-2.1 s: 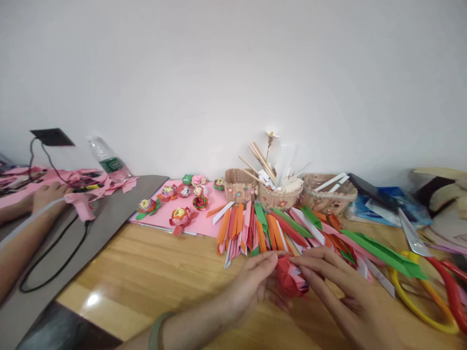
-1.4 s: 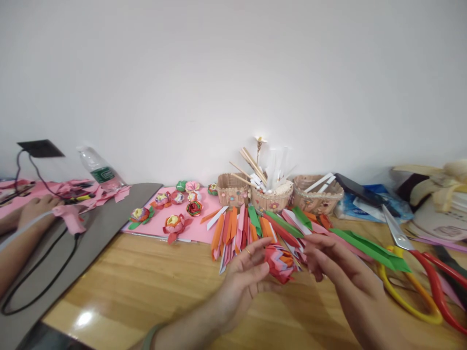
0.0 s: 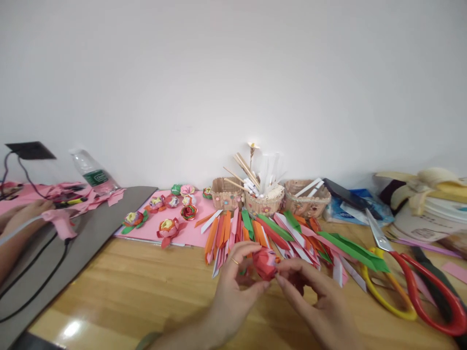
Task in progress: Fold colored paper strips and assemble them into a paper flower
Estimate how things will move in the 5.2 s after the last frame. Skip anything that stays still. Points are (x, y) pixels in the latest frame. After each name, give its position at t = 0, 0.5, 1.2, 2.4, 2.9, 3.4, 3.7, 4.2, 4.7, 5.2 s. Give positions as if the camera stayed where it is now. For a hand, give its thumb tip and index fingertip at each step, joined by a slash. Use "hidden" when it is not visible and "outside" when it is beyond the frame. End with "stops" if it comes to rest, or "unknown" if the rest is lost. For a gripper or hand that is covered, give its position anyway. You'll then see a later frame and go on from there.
left hand: (273, 280)/(262, 250) (267, 276)/(257, 249) (267, 279)/(255, 246) (273, 274)/(257, 249) (269, 272)/(254, 248) (273, 274)/(256, 250) (273, 273)/(257, 251) (269, 268)/(254, 250) stops
right hand: (277, 274)/(273, 270) (274, 275)/(271, 271) (271, 273)/(273, 277) (271, 272)/(274, 283) (273, 270)/(273, 274) (270, 275)/(271, 283) (274, 273)/(273, 284) (274, 270)/(268, 275) (268, 268)/(271, 283) (273, 265)/(270, 275)

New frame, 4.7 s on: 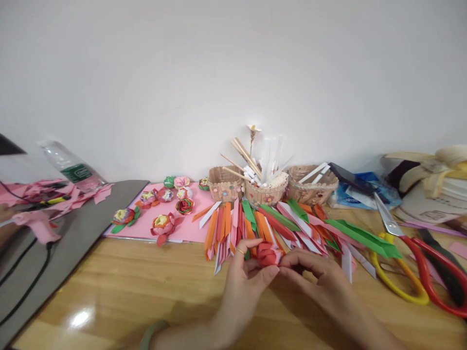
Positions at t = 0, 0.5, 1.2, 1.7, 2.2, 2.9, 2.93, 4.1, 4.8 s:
right hand: (277, 264)/(280, 279) (282, 260)/(278, 270) (278, 265)/(283, 276) (277, 274)/(278, 272) (280, 268)/(278, 275) (279, 267)/(277, 278) (279, 267)/(278, 278) (277, 271)/(281, 278) (276, 269)/(283, 277)

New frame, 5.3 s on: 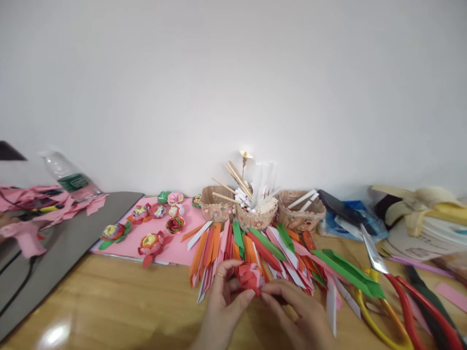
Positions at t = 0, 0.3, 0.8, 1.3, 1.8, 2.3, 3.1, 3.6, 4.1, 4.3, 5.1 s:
red and pink paper flower: (250, 278) (252, 286) (249, 282) (260, 292) (262, 298) (260, 293) (253, 285) stops
left hand: (253, 286)/(242, 266) (253, 295)/(243, 270) (245, 288)/(245, 264) (252, 302)/(257, 270) (241, 274)/(266, 282) (247, 283)/(256, 268) (253, 305)/(249, 270) (254, 310)/(247, 266) (254, 313)/(248, 268) (253, 307)/(248, 270) (251, 307)/(248, 269)
right hand: (263, 292)/(257, 298) (256, 302)/(263, 315) (273, 318)/(248, 298) (273, 302)/(272, 265) (265, 310)/(264, 279) (274, 308)/(265, 285) (270, 299)/(265, 299) (264, 298)/(268, 306) (264, 300)/(269, 315) (263, 301)/(270, 317) (259, 304)/(258, 313)

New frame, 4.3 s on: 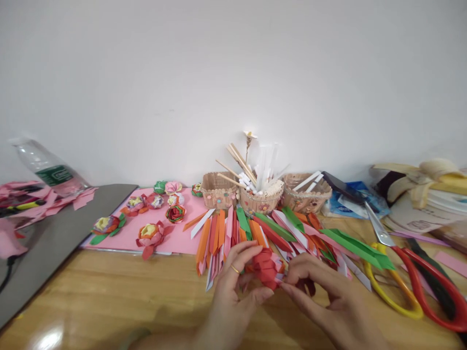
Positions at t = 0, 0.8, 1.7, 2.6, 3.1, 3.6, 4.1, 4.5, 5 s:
red and pink paper flower: (269, 268) (268, 268) (266, 271) (269, 274) (271, 277) (274, 276) (272, 276) (279, 286) (277, 283)
left hand: (271, 288)/(262, 251) (267, 288)/(262, 251) (272, 292)/(264, 254) (273, 295)/(264, 256) (277, 302)/(269, 258) (277, 304)/(268, 258) (278, 300)/(269, 257) (286, 313)/(278, 264) (286, 309)/(273, 258)
right hand: (281, 281)/(288, 297) (276, 284)/(275, 294) (278, 283)/(276, 298) (282, 286)/(283, 302) (282, 289)/(287, 305) (278, 293)/(283, 305) (278, 291)/(278, 307) (281, 309)/(292, 319) (278, 304)/(286, 311)

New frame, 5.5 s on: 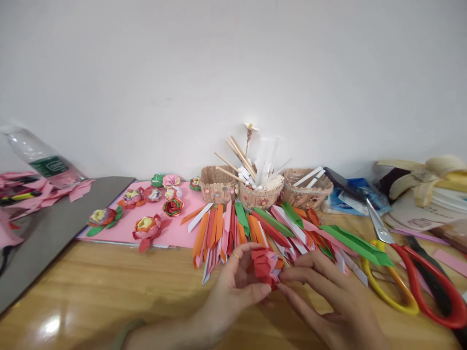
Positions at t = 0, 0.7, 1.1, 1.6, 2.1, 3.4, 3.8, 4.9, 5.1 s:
right hand: (285, 283)/(279, 281) (290, 282)/(276, 271) (293, 291)/(276, 282) (297, 281)/(283, 273) (290, 277)/(284, 279) (290, 272)/(282, 275) (286, 273)/(274, 271) (280, 274)/(278, 289) (284, 279)/(279, 290)

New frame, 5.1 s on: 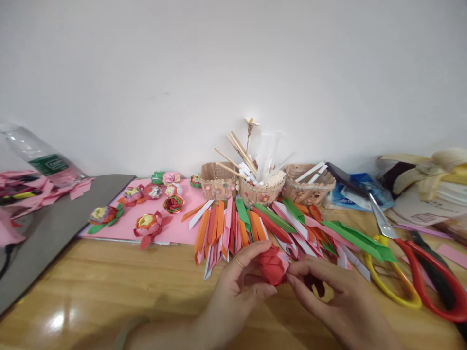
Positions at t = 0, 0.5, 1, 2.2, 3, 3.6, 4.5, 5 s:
red and pink paper flower: (274, 265) (272, 265) (274, 268) (274, 268) (273, 268) (274, 270) (272, 268) (277, 277)
left hand: (277, 288)/(269, 246) (277, 284)/(268, 246) (279, 292)/(269, 249) (276, 290)/(269, 248) (279, 290)/(269, 249) (276, 292)/(268, 249) (278, 289)/(268, 249) (281, 302)/(273, 255)
right hand: (287, 275)/(282, 286) (293, 278)/(282, 281) (288, 274)/(284, 291) (286, 273)/(285, 297) (280, 276)/(284, 296) (283, 271)/(285, 292) (279, 276)/(282, 290) (280, 285)/(288, 299)

